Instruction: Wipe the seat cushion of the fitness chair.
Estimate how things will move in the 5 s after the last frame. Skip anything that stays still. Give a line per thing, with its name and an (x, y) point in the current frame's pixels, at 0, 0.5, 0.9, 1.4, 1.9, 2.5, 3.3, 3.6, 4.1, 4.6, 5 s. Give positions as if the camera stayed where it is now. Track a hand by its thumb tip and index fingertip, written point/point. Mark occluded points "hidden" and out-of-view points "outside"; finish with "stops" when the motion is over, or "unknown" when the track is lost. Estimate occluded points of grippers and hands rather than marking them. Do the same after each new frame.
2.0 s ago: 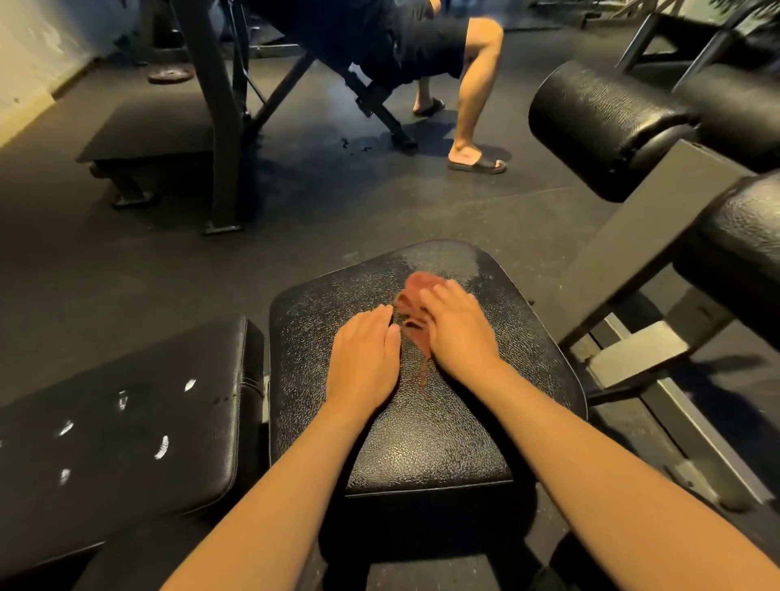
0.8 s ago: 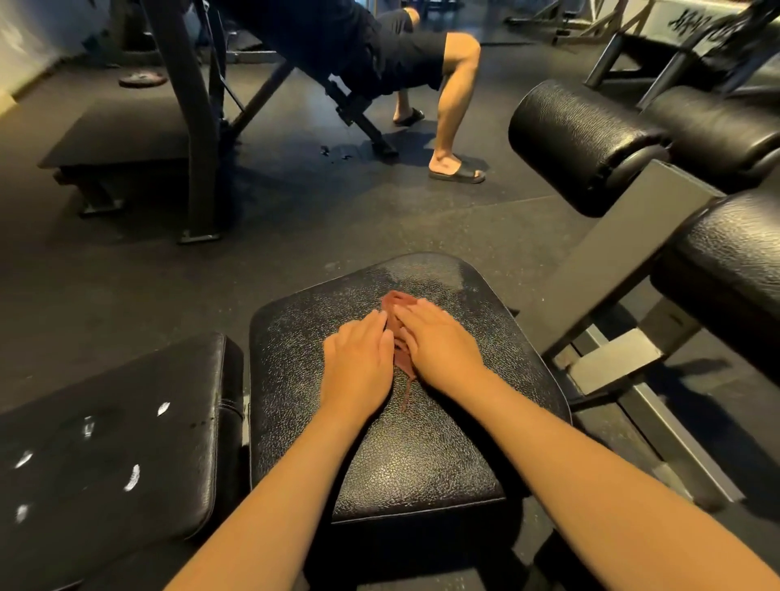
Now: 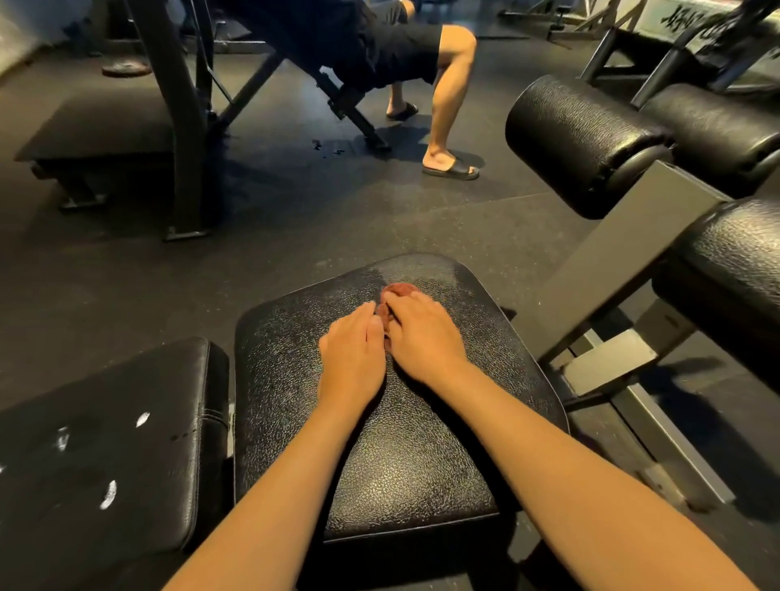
reddish-brown cleaning cloth: (396, 307) (401, 324) (429, 310) (444, 279) (381, 267) (404, 277) (452, 279) (413, 302) (417, 281) (457, 284) (482, 312)
left hand: (369, 316)/(386, 316) (378, 324)/(389, 321) (395, 320)/(395, 303) (388, 291)/(388, 280) (354, 278)/(367, 276) (386, 277)/(396, 284) (434, 286)/(440, 289) (387, 295)/(391, 294) (381, 292)/(381, 297) (442, 299)/(437, 284) (462, 322)/(458, 305)
right hand: (392, 315)/(385, 298) (401, 323)/(392, 308) (426, 311)/(421, 296) (425, 282)/(437, 278) (372, 279)/(373, 281) (398, 278)/(387, 272) (444, 287)/(436, 285) (413, 295)/(403, 287) (411, 278)/(410, 279) (456, 280)/(452, 264) (478, 308)/(475, 294)

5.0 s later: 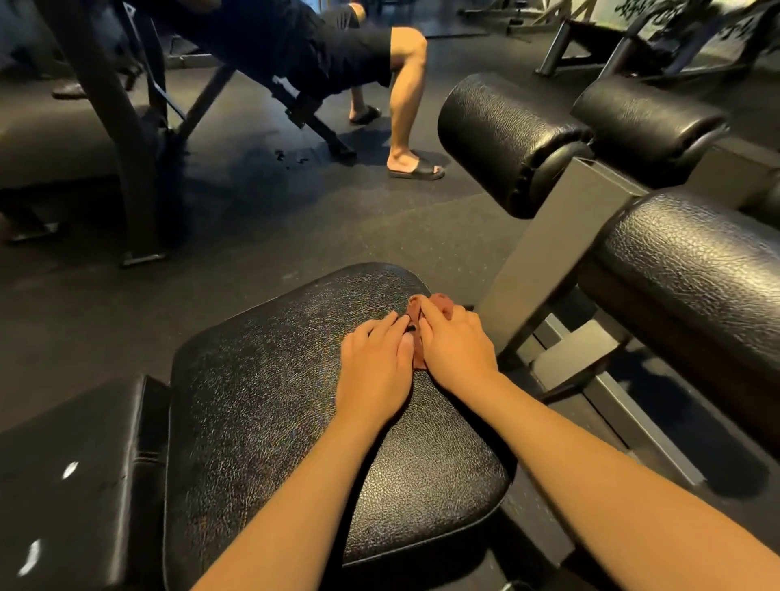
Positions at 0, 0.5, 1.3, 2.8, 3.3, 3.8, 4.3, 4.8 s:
reddish-brown cleaning cloth: (429, 320) (434, 330) (465, 377) (451, 504) (416, 518) (335, 550) (342, 518) (350, 422)
left hand: (405, 334)/(403, 316) (409, 340)/(408, 321) (431, 391)/(435, 367) (334, 531)/(357, 490) (276, 547)/(301, 509) (204, 586)/(224, 536) (244, 530)/(270, 506) (275, 406)/(293, 398)
right hand: (424, 317)/(422, 302) (427, 332)/(425, 309) (459, 377)/(457, 351) (445, 513)/(473, 460) (406, 529)/(418, 487) (317, 559)/(335, 512) (269, 516)/(284, 475) (293, 409)/(298, 376)

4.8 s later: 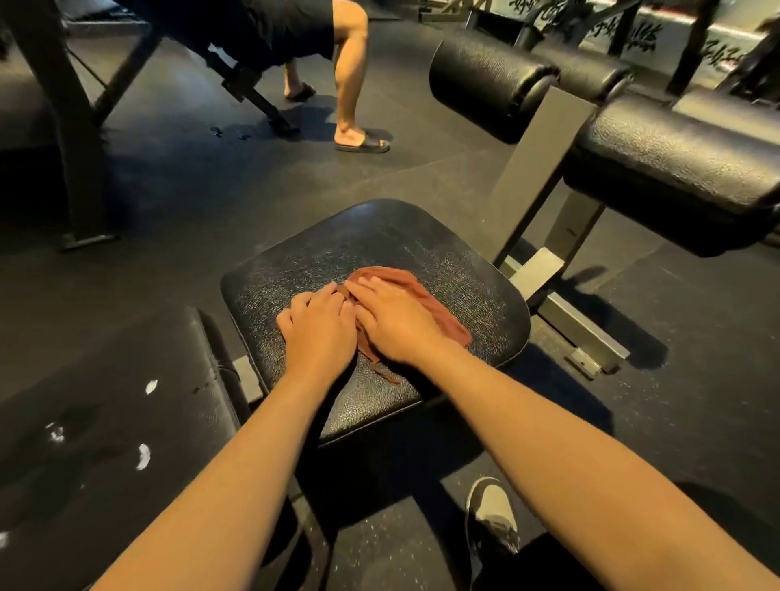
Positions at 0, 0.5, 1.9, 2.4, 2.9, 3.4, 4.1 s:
reddish-brown cleaning cloth: (402, 311) (396, 277) (346, 318) (340, 318) (259, 317) (263, 329) (260, 378)
left hand: (342, 302)/(349, 301) (328, 272)/(329, 265) (272, 335)/(275, 327) (233, 343)/(245, 329) (250, 307)/(241, 289) (260, 335)/(252, 320) (257, 404)/(272, 376)
right hand: (356, 304)/(349, 284) (374, 266)/(369, 252) (313, 311)/(317, 288) (304, 305)/(311, 282) (279, 310)/(274, 296) (291, 329)/(287, 314) (265, 389)/(259, 385)

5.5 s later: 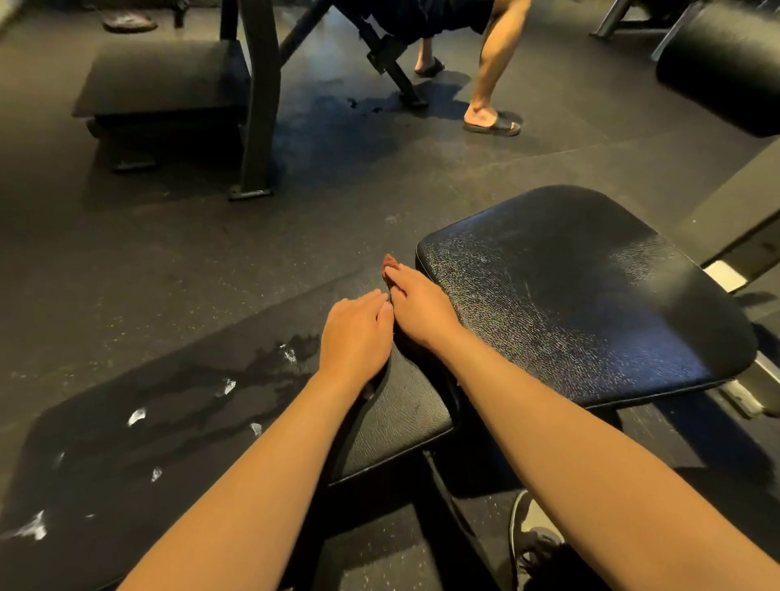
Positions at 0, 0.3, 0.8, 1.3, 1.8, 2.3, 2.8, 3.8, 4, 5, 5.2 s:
reddish-brown cleaning cloth: (391, 268) (405, 294) (392, 282) (446, 356) (447, 372) (440, 393) (429, 398) (387, 378) (350, 412) (363, 418) (360, 491)
left hand: (377, 303)/(383, 311) (377, 305)/(383, 300) (381, 309)/(396, 310) (410, 395)/(414, 373) (390, 426)/(402, 397) (385, 424)/(404, 403) (351, 435)/(365, 402) (325, 430)/(339, 403) (321, 434)/(335, 406) (329, 449)/(349, 428) (343, 486)/(360, 451)
right hand: (395, 287)/(385, 264) (411, 327)/(398, 301) (392, 306)/(384, 287) (444, 389)/(437, 356) (429, 410)/(441, 371) (424, 436)/(429, 399) (399, 426)/(403, 389) (364, 411)/(370, 373) (346, 456)/(332, 416) (373, 462)/(357, 416) (377, 437)/(385, 394)

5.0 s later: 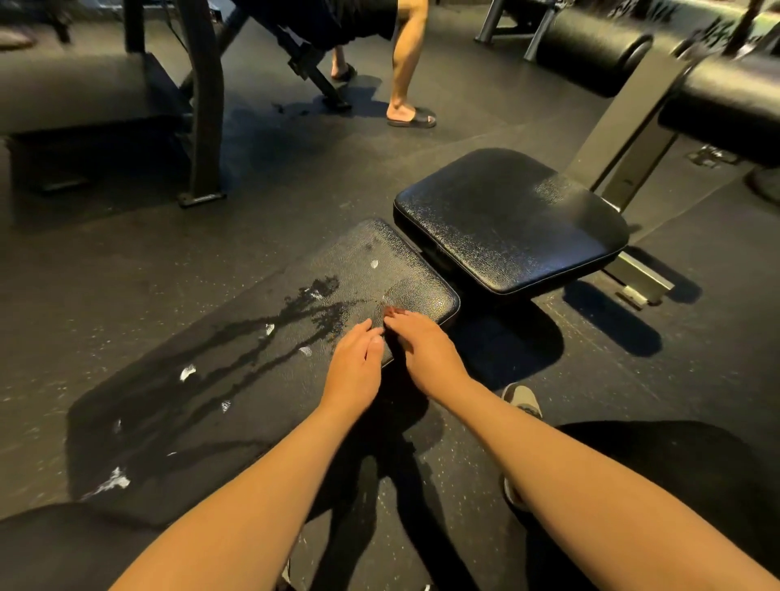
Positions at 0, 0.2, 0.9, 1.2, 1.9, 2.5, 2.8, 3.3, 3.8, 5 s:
reddish-brown cleaning cloth: (392, 317) (406, 355) (392, 326) (393, 297) (414, 288) (391, 289) (407, 277) (388, 270) (382, 282) (388, 296)
left hand: (374, 339)/(381, 329) (397, 349)/(397, 336) (378, 315)/(395, 301) (349, 309)/(353, 297) (359, 321)/(361, 306) (356, 317)/(359, 304) (353, 315)/(359, 312) (354, 285)/(355, 279) (351, 291)/(353, 293) (388, 286)/(384, 264)
right hand: (406, 345)/(387, 317) (413, 312)/(410, 286) (388, 321)/(381, 289) (367, 328)/(366, 305) (402, 307)/(398, 287) (372, 322)/(363, 303) (391, 298)/(388, 278) (372, 306)/(358, 283) (377, 303)/(357, 280) (393, 264)/(389, 256)

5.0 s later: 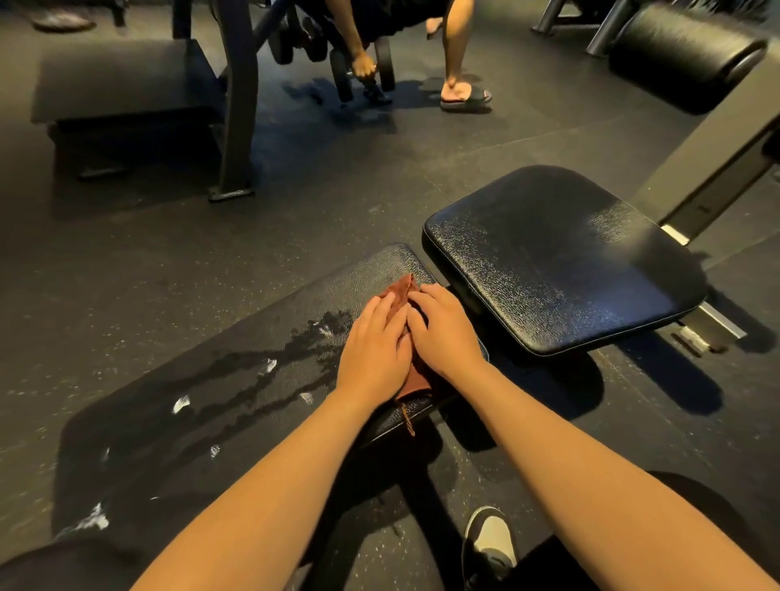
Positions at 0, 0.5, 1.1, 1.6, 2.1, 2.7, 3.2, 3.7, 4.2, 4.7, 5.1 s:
reddish-brown cleaning cloth: (405, 341) (404, 343) (386, 333) (401, 334) (406, 319) (383, 284) (373, 297) (357, 308) (360, 329) (411, 378) (413, 370)
left hand: (406, 331)/(405, 303) (410, 330)/(410, 302) (377, 318)/(383, 301) (390, 312)/(392, 287) (399, 299)/(403, 279) (371, 258)/(373, 243) (360, 279)/(361, 263) (350, 297)/(348, 279) (350, 314)/(351, 292) (397, 349)/(403, 328) (380, 391)/(390, 366)
right hand: (413, 306)/(411, 293) (421, 298)/(419, 286) (413, 302)/(409, 290) (417, 302)/(419, 285) (424, 287)/(423, 268) (406, 268)/(407, 253) (391, 286)/(391, 271) (362, 304)/(361, 291) (377, 323)/(379, 309) (415, 358)/(409, 333) (401, 398)/(404, 359)

